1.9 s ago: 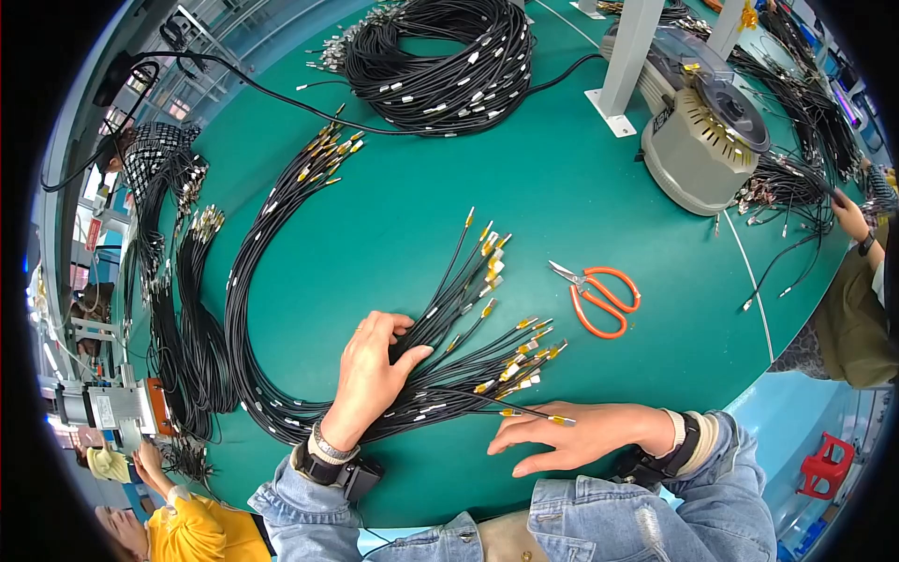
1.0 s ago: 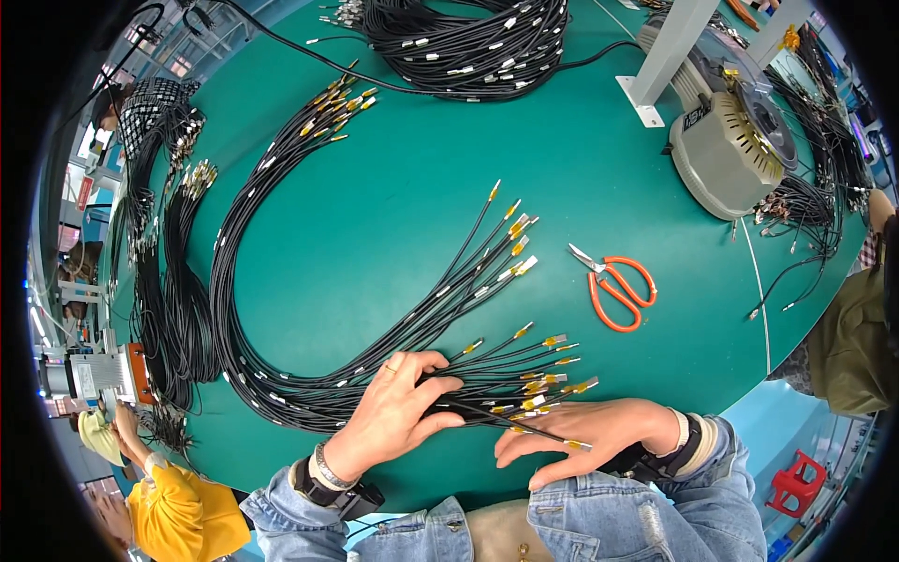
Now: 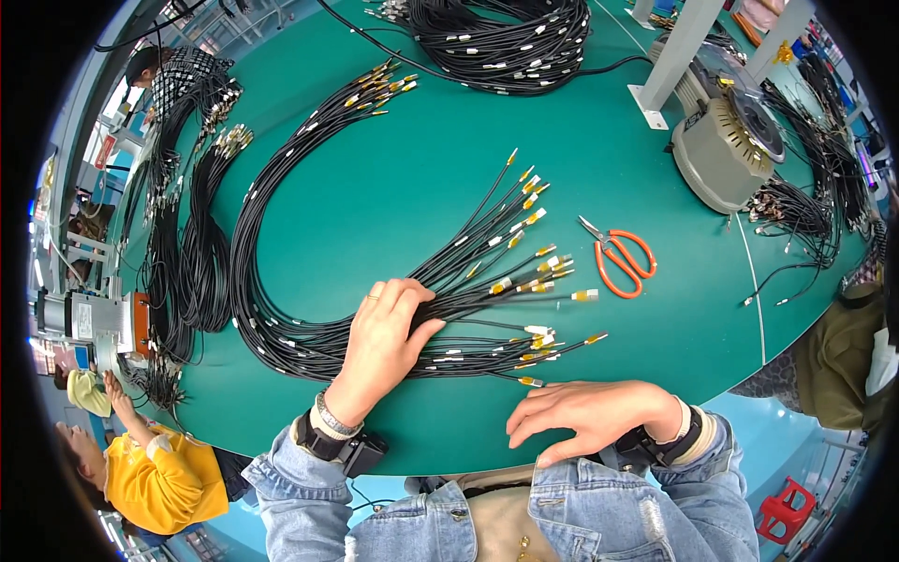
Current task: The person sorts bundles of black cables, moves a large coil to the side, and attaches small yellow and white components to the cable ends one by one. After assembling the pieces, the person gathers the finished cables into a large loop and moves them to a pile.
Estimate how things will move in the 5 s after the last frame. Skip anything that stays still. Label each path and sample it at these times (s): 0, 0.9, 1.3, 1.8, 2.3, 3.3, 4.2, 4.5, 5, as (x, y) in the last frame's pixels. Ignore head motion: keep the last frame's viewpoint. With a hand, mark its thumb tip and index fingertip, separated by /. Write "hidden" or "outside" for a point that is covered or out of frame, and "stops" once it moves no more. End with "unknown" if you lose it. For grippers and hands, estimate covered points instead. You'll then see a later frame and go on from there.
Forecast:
black cable bundle with yellow-taped ends: (270, 337) (272, 342) (272, 342) (271, 341) (300, 348) (334, 363) (289, 239) (265, 232) (251, 225)
left hand: (435, 331)/(431, 300) (465, 363)/(473, 333) (453, 325)/(441, 306) (446, 315)/(436, 297) (320, 240)/(303, 210) (276, 275)/(255, 265) (263, 177)/(243, 167) (331, 192)/(321, 158) (318, 181)/(302, 149)
right hand: (542, 469)/(514, 446) (540, 463)/(515, 433) (545, 457)/(521, 426) (541, 409)/(529, 382) (494, 450)/(464, 412) (356, 270)/(365, 209) (297, 145)/(317, 119) (307, 141)/(331, 118) (500, 57)/(494, 29)

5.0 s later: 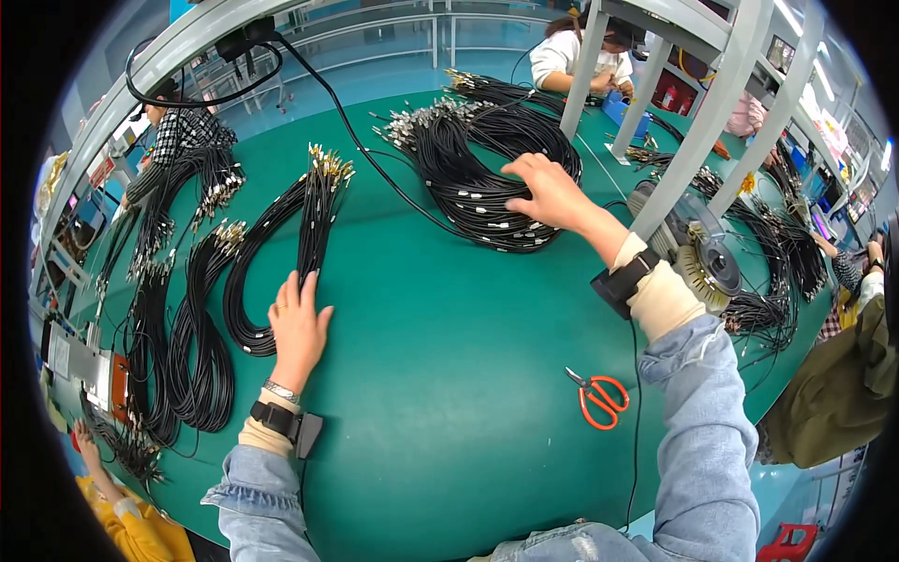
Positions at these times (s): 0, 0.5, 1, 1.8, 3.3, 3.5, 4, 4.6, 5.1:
black cable bundle with white connectors: hidden hidden (518, 113) (513, 139) (459, 334) (450, 369) (376, 520) (351, 519) (305, 502)
left hand: (323, 310)/(311, 275) (469, 297)/(462, 268) (479, 183)/(482, 202) (464, 93)/(468, 102) (403, 246)/(412, 228) (384, 283)/(396, 262) (306, 475)/(322, 441) (328, 393)/(322, 366) (277, 391)/(275, 359)
right hand: (503, 216)/(500, 186) (525, 220)/(514, 184) (530, 138)/(538, 117) (551, 168)/(560, 152) (540, 153)/(548, 161) (564, 161)/(572, 173) (543, 379)/(537, 376) (483, 407)/(481, 411) (490, 351)/(500, 370)

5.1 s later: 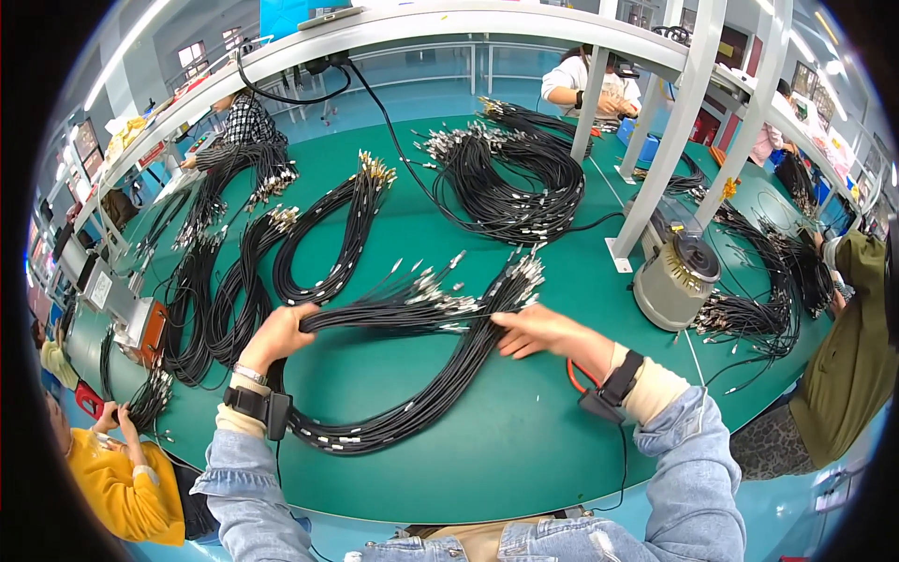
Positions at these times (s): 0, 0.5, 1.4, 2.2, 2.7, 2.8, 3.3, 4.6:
black cable bundle with white connectors: (316, 433) (319, 432) (324, 396) (310, 377) (296, 377) (286, 374) (303, 388) (322, 381)
orange-handled scissors: (577, 374) (577, 374) (577, 374) (604, 328) (610, 335) stops
left hand: (313, 336)/(318, 310) (327, 333)/(329, 313) (334, 284)/(338, 269) (400, 416)/(401, 383) (364, 434)/(372, 409) (358, 425)/(367, 399) (441, 416)/(444, 389) (447, 413)/(443, 399)
right hand: (496, 319)/(505, 341) (518, 228)/(516, 220) (571, 262)/(571, 242) (595, 340)/(599, 328) (496, 314)/(500, 307) (507, 302)/(511, 294) (521, 389)/(513, 362) (546, 397)/(547, 388)

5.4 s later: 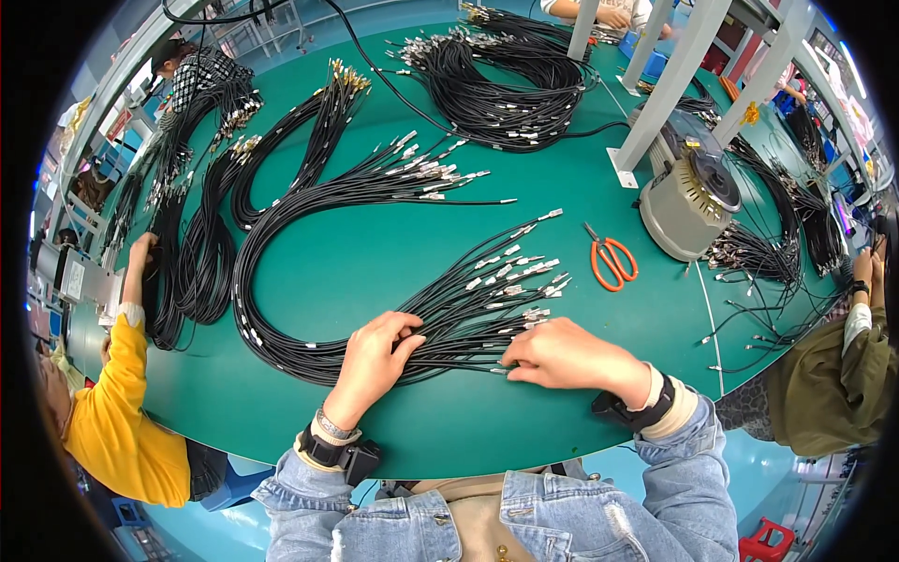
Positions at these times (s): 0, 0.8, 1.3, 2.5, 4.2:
single black cable with white connector: hidden (488, 359) (479, 345) stops
small piece of yellow tape: hidden hidden hidden (709, 211) (488, 335)
left hand: (421, 340)/(418, 326) (483, 365)/(478, 360) (475, 360)/(471, 346) (471, 346)/(471, 338) unknown
right hand: (515, 376)/(518, 364) (516, 359)/(521, 359) (514, 347)/(516, 354) (714, 208)/(705, 218) (491, 344)/(498, 346)

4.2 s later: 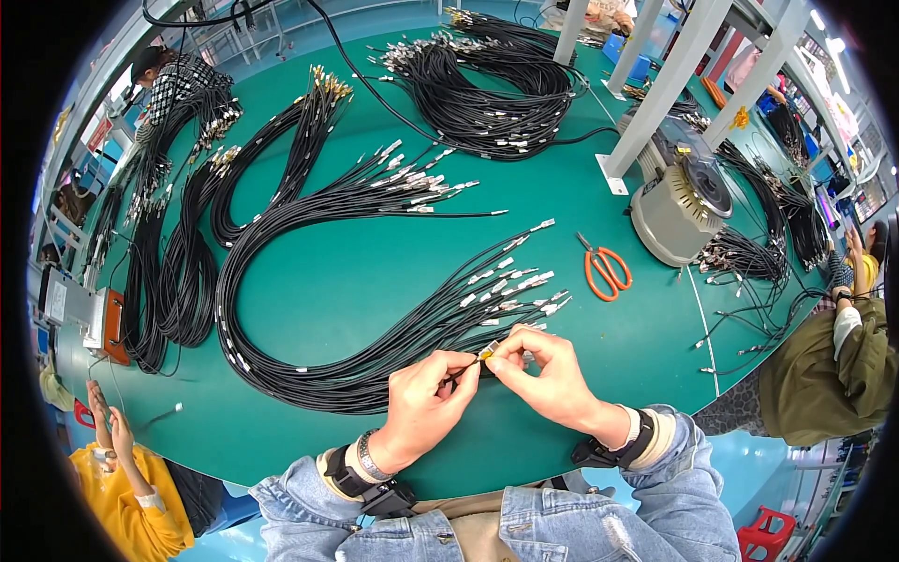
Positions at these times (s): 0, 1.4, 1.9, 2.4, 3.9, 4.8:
right hand: (489, 364)/(497, 365) (486, 362)/(492, 364) (485, 367)/(484, 348) (485, 368)/(484, 365) (486, 364)/(493, 366) (490, 369)/(483, 364)

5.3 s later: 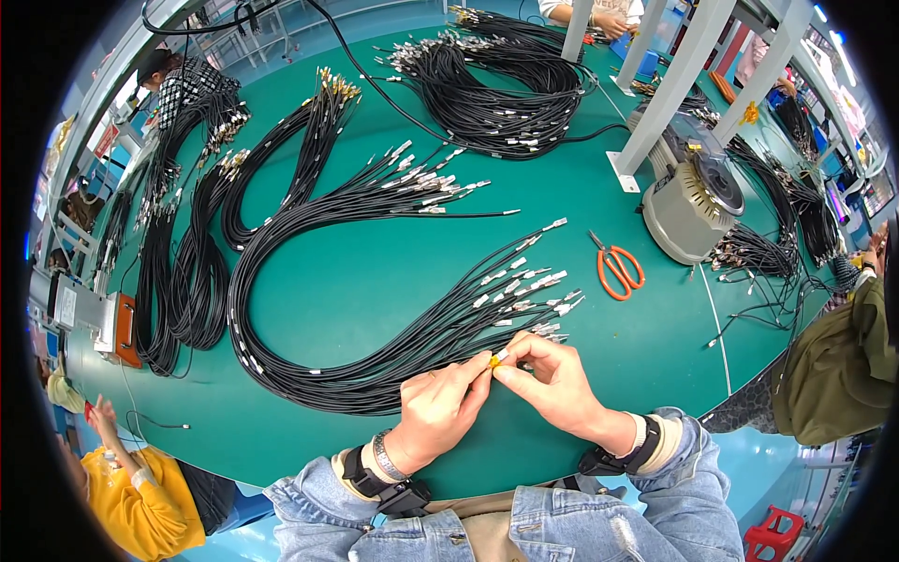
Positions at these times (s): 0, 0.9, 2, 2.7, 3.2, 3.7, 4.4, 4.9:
small piece of yellow tape: (494, 361) (497, 362) (494, 362) (504, 382) (501, 371) stops
left hand: (482, 367)/(486, 355) (483, 372)/(479, 374) (480, 370)/(476, 370) (483, 374)/(480, 375) (484, 374)/(481, 374) (485, 373)/(480, 374) (482, 375)/(490, 360) (480, 378)/(492, 361)

